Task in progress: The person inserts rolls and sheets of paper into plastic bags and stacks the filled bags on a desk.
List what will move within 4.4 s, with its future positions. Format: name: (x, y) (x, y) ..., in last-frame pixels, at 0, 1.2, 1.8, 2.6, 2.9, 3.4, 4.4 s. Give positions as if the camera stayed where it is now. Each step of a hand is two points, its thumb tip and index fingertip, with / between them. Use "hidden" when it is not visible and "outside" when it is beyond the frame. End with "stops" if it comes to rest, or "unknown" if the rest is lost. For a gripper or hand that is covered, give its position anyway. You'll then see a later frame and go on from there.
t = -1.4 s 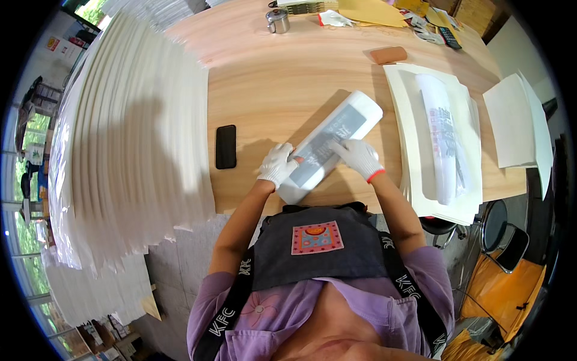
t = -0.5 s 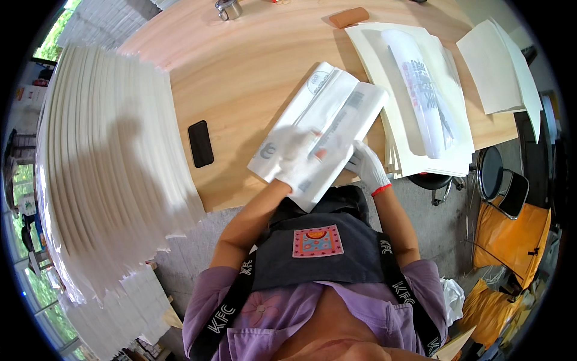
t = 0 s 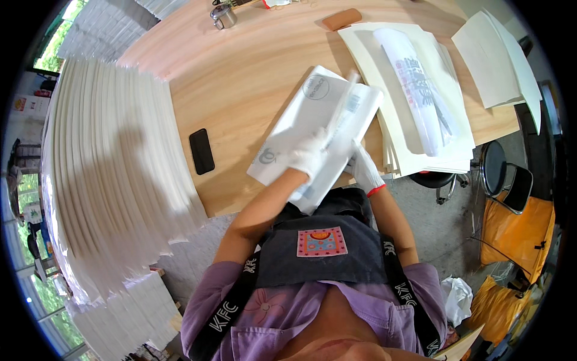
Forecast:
bundle of printed plastic bags: (320, 134) (334, 139) (338, 145) (306, 134) (269, 111) (275, 102) (268, 104)
left hand: (331, 148)/(323, 139) (330, 154)/(318, 131) (335, 165)/(326, 139) (239, 117)/(246, 115) (206, 159)/(209, 150) (309, 180)/(312, 176) (390, 156)/(389, 152)
right hand: (352, 141)/(345, 139) (364, 163)/(364, 158) (362, 165)/(361, 158) (342, 144)/(341, 129) (303, 51)/(300, 35) (265, 101)/(263, 86) (427, 81)/(428, 67)

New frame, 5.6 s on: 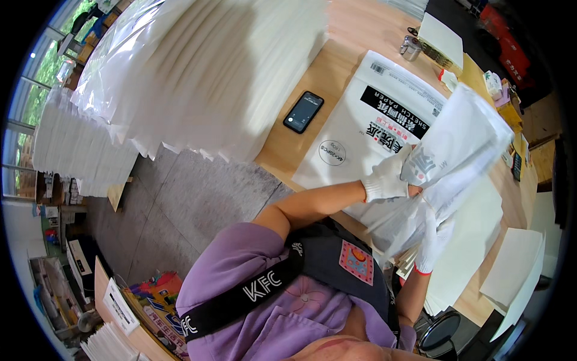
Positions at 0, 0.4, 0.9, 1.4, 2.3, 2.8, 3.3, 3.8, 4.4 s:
bundle of printed plastic bags: (446, 167) (431, 186) (429, 232) (417, 225) (410, 190) (381, 123) (385, 149) stops
left hand: (417, 196)/(416, 147) (390, 211)/(405, 167) (383, 215)/(396, 191) (378, 198)/(389, 185) (366, 180)/(376, 175) (376, 158)/(382, 156) (359, 170)/(366, 164) (328, 162)/(331, 153) (303, 144)/(299, 129)
right hand: (430, 211)/(441, 199) (393, 223)/(396, 212) (389, 259)/(393, 247) (395, 247)/(401, 231) (362, 218)/(377, 197) (361, 183)/(384, 176) (361, 211)/(370, 213) (356, 216)/(367, 220) (354, 213)/(366, 217)

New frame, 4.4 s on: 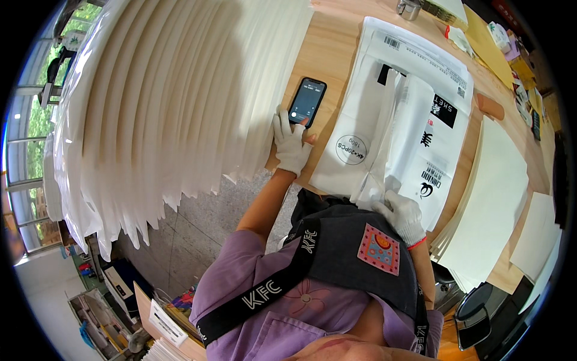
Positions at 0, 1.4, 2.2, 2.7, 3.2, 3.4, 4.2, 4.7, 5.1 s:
bundle of printed plastic bags: (399, 137) (399, 135) (397, 141) (395, 139) (408, 138) (399, 134) (412, 134) (393, 125) (396, 127)
left hand: (312, 136)/(305, 122) (315, 135)/(292, 112) (339, 102)/(324, 81) (392, 147)/(382, 143) (397, 126)/(397, 131) (398, 118)/(398, 122) (394, 185)/(396, 185) (295, 199)/(293, 185) (383, 140)/(373, 110)
right hand: (377, 205)/(390, 207) (376, 205)/(388, 205) (381, 198)/(391, 198) (377, 179)/(382, 174) (396, 202)/(404, 198) (409, 235)/(416, 236) (401, 200)/(404, 180) (379, 148)/(395, 121) (402, 144)/(417, 121)

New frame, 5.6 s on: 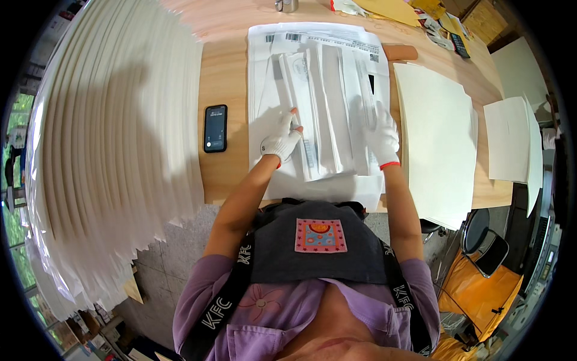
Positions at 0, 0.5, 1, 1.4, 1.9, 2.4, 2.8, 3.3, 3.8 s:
bundle of printed plastic bags: (329, 113) (329, 108) (327, 110) (336, 113) (349, 111) (351, 113) (360, 100) (436, 71) outside
left hand: (302, 131)/(293, 111) (306, 133)/(312, 118) (303, 130)/(298, 113) (303, 130)/(301, 113) (330, 135)/(335, 124) (321, 105)/(321, 109) (347, 17)/(351, 12) unknown
right hand: (364, 125)/(375, 107) (321, 140)/(328, 118) (331, 135)/(331, 108) (380, 117)/(384, 96) (369, 117)/(383, 105) (322, 128)/(325, 121) (368, 177)/(352, 190) (458, 187)/(407, 166) (379, 45)/(361, 42)

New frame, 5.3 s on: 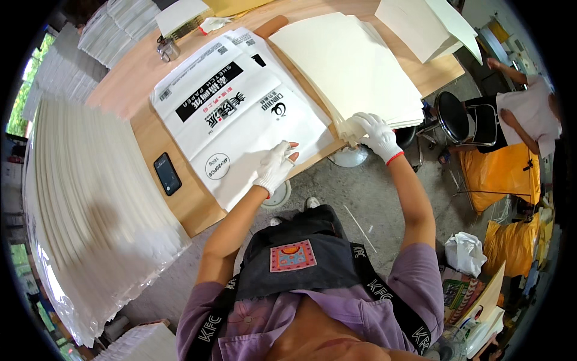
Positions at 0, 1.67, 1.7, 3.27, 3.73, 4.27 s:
batch of cream paper sheets: (347, 72) (331, 148) (327, 148) (281, 180) (275, 204) (259, 151)
printed plastic sketch paper bag: (239, 117) (230, 125) (230, 124) (225, 123) (246, 130) (257, 146)
left hand: (297, 156)/(296, 148) (268, 146)/(265, 146) (264, 140)/(261, 142) (269, 156)/(269, 152) (215, 215)/(212, 215) (232, 255)/(230, 254)
right hand: (359, 138)/(356, 119) (361, 179)/(363, 170) (359, 184)/(361, 175) (280, 181)/(278, 167) (329, 163)/(330, 160) (357, 210)/(361, 209)

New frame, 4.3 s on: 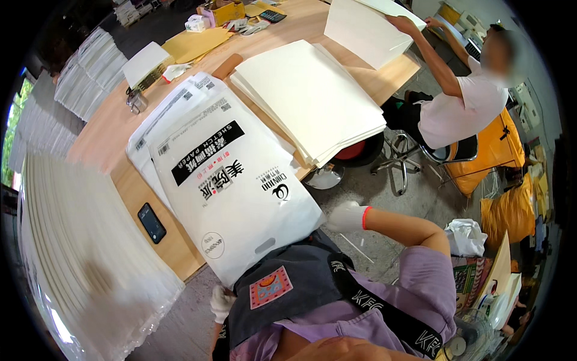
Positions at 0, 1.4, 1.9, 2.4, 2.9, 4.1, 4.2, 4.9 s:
batch of cream paper sheets: (234, 190) (75, 279) hidden hidden hidden hidden hidden hidden
printed plastic sketch paper bag: (230, 185) (65, 289) (43, 287) stops
batch of cream paper sheets: hidden hidden (310, 97) (316, 110) (295, 155) (296, 194) (296, 194) (279, 181)
printed plastic sketch paper bag: hidden (206, 159) (206, 159) (206, 159) (206, 159) (198, 161) (198, 161) (192, 157)
left hand: (227, 292)/(224, 291) outside/(90, 360) (237, 255)/(238, 249) (257, 135)/(271, 144) (258, 181)/(255, 177) (191, 144)/(191, 134) (189, 149)/(187, 139) (171, 139)/(172, 127)
right hand: (338, 228)/(342, 226) (50, 260)/(70, 273) (311, 159)/(314, 144) (312, 170)/(315, 167) (326, 152)/(316, 149) (333, 208)/(340, 204) (333, 206)/(340, 203) (316, 191)/(319, 188)

